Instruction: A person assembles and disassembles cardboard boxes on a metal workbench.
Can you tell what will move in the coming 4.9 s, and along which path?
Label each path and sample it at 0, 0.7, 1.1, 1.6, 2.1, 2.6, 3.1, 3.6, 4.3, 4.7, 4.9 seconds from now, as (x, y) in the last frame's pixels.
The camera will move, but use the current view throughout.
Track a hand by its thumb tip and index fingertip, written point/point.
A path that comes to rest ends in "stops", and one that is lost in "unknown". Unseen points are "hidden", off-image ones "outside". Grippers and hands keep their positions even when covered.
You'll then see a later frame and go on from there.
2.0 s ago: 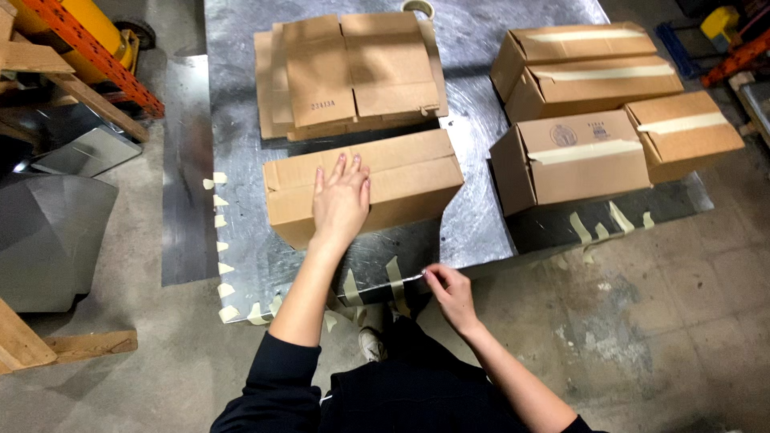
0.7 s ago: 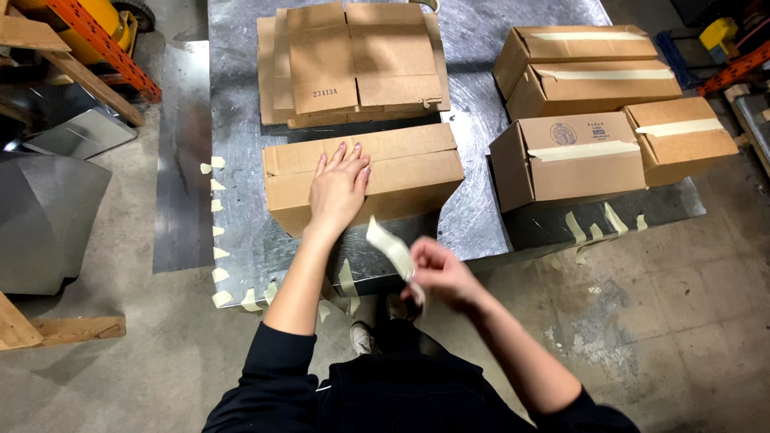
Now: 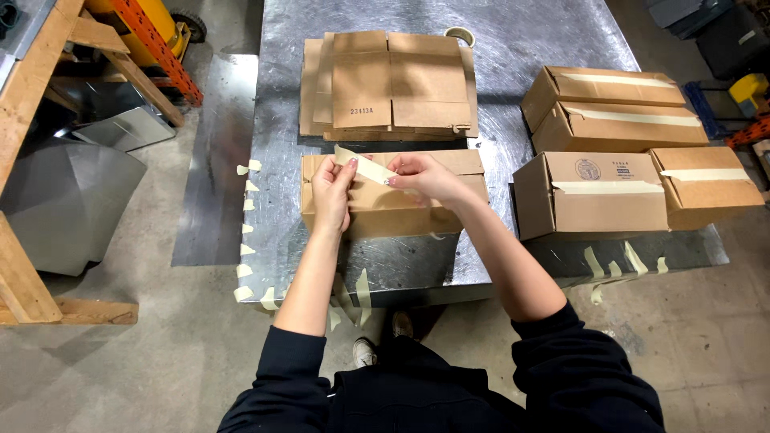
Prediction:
strip of masking tape: (383, 176) (384, 175) (385, 176) (392, 177) (393, 178) (396, 178) (397, 181) (393, 216) (389, 248) hidden hidden
left hand: (354, 157)/(350, 162) (348, 168)/(341, 170) (353, 177)/(349, 161) (391, 183)/(385, 154) (377, 175)/(353, 149) (325, 172)/(298, 152) (282, 155)/(292, 148) (309, 209)/(302, 214) (328, 179)/(306, 178) (296, 187)/(294, 192) (309, 200)/(295, 193)
right hand: (389, 184)/(388, 177) (413, 172)/(425, 175) (406, 177)/(426, 171) (394, 183)/(387, 149) (410, 173)/(426, 145) (462, 173)/(485, 159) (501, 166)/(491, 167) (460, 212)/(472, 204) (436, 186)/(460, 179) (463, 198)/(484, 174) (465, 200)/(484, 179)

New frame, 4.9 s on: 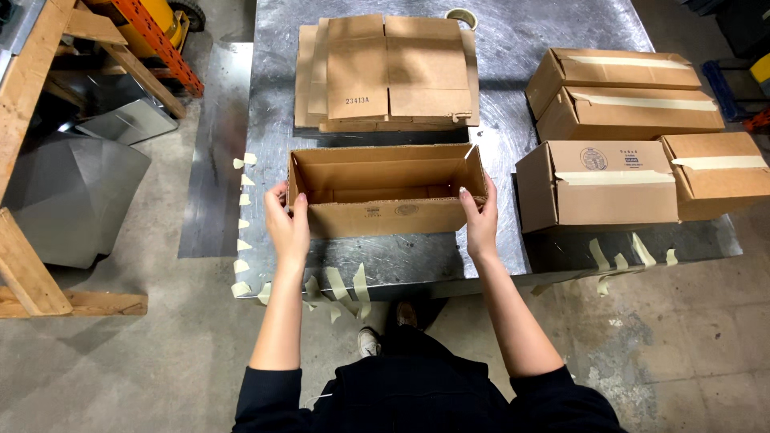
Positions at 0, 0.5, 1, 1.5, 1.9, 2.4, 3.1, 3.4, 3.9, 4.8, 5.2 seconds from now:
strip of masking tape: (340, 291) (340, 291) (340, 291) (340, 291) (340, 291) (340, 291) (340, 291) (340, 291) (341, 302) (375, 177) (386, 189)
left hand: (301, 196)/(287, 189) (315, 204)/(320, 201) (368, 158)/(365, 138) (390, 178)/(389, 158) (390, 195)/(394, 174) (391, 205)/(393, 187) (329, 293)/(326, 290) (343, 299)/(337, 302) (335, 293)/(335, 298) (362, 163)/(336, 154) (343, 173)/(327, 161)
right hand: (462, 193)/(482, 171) (460, 200)/(460, 185) (461, 194)/(459, 182) (451, 195)/(470, 176) (449, 192)/(475, 165) (394, 205)/(393, 186) (396, 207)/(394, 184) (394, 207)/(393, 184) (394, 205)/(392, 183) (389, 219)/(396, 182) (398, 203)/(394, 178)

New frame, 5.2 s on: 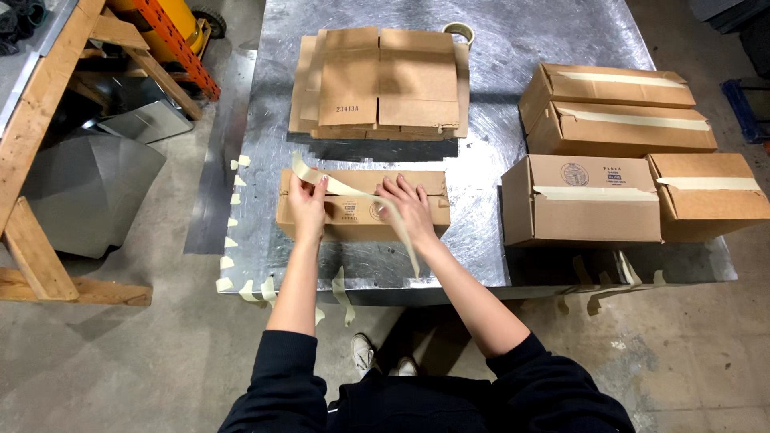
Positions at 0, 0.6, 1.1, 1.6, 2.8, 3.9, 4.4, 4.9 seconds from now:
left hand: (326, 179)/(311, 167) (326, 182)/(319, 182) (331, 185)/(325, 178) (335, 187)/(332, 178) (360, 193)/(335, 170) (350, 188)/(326, 162) (352, 189)/(327, 169) (317, 189)/(280, 170)
right hand: (377, 210)/(376, 186) (402, 180)/(406, 173) (407, 195)/(404, 187) (403, 194)/(398, 186) (356, 228)/(366, 194) (387, 216)/(418, 191) (365, 188)/(375, 167) (413, 196)/(448, 167)

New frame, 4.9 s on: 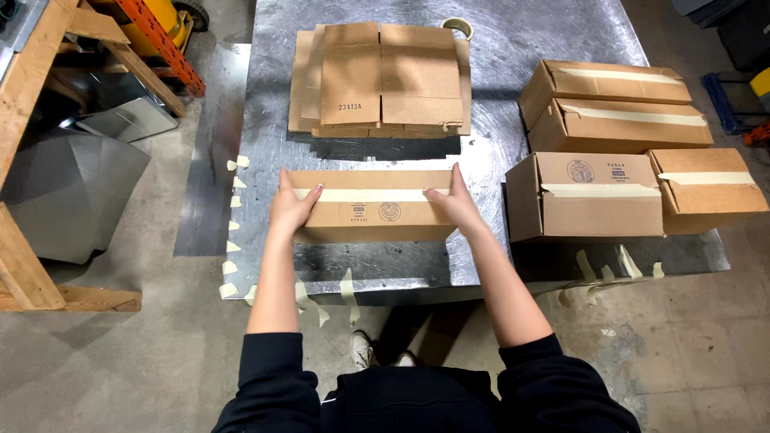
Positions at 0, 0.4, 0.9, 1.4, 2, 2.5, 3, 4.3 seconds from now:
long cardboard box: (373, 204) (371, 203) (371, 205) (370, 202) (368, 202) (395, 126) (645, 25) (618, 62)
strip of masking tape: (373, 195) (371, 197) (372, 199) (371, 190) (368, 196) (385, 132) (633, 20) (620, 49)
left hand: (323, 190)/(282, 171) (313, 188)/(291, 173) (314, 185)/(291, 169) (307, 180)/(291, 170) (294, 189)/(289, 198) (305, 113)/(305, 111) (589, 9)/outside (600, 16)/(566, 33)
right hand: (423, 195)/(457, 165) (434, 189)/(450, 172) (434, 191)/(446, 171) (425, 187)/(442, 184) (447, 195)/(451, 193) (515, 124)/(520, 107) outside (722, 41)/(734, 44)

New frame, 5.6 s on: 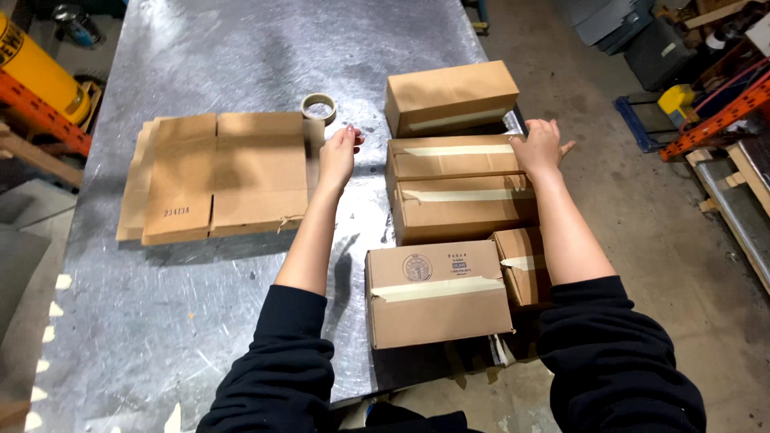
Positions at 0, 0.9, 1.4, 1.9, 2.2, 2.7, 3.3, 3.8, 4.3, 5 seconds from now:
long cardboard box: (451, 97) (451, 97) (449, 102) (446, 101) (448, 115) (445, 120) stops
cardboard box printed 23413A: (225, 174) (225, 174) (225, 174) (225, 174) (225, 174) (225, 174) (225, 174) (236, 183) (220, 181) (195, 272)
left hand: (352, 128)/(361, 133) (410, 121)/(401, 112) (414, 113)/(396, 111) (412, 104)/(392, 106) (403, 116)/(388, 119) (373, 135)/(363, 130) (190, 196)/(194, 188) (166, 203)/(158, 198) (163, 186)/(155, 185) (74, 253)/(109, 237)
right hand: (514, 139)/(525, 125) (518, 110)/(533, 101) (498, 96)/(514, 94) (494, 89)/(511, 89) (501, 107)/(518, 107) (500, 122)/(518, 117) (309, 162)/(321, 139) (289, 183)/(319, 168) (277, 183)/(306, 169) (244, 328)/(267, 290)

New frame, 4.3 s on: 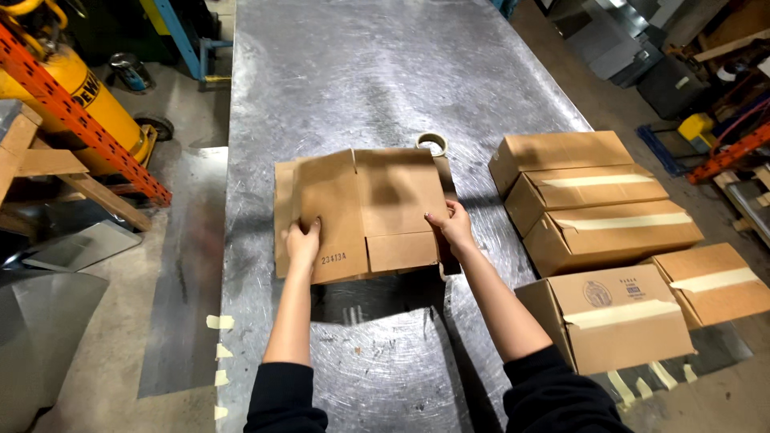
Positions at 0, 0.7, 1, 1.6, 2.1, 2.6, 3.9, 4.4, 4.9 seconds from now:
cardboard box printed 23413A: (367, 214) (400, 301) (408, 314) (397, 318) (392, 318) stops
left hand: (318, 220)/(300, 220) (314, 286)/(317, 271) (325, 304)/(331, 283) (356, 302)/(335, 268) (317, 285)/(327, 264) (411, 338)/(405, 308) (416, 320)/(416, 294) (412, 323)/(411, 294) (409, 324)/(410, 296)
right hand: (424, 214)/(443, 201) (439, 356)/(459, 317) (437, 367)/(451, 321) (430, 360)/(456, 300) (428, 333)/(453, 284) (433, 324)/(442, 287) (584, 432)/(582, 420) (607, 399)/(617, 390) (615, 378)/(610, 389)

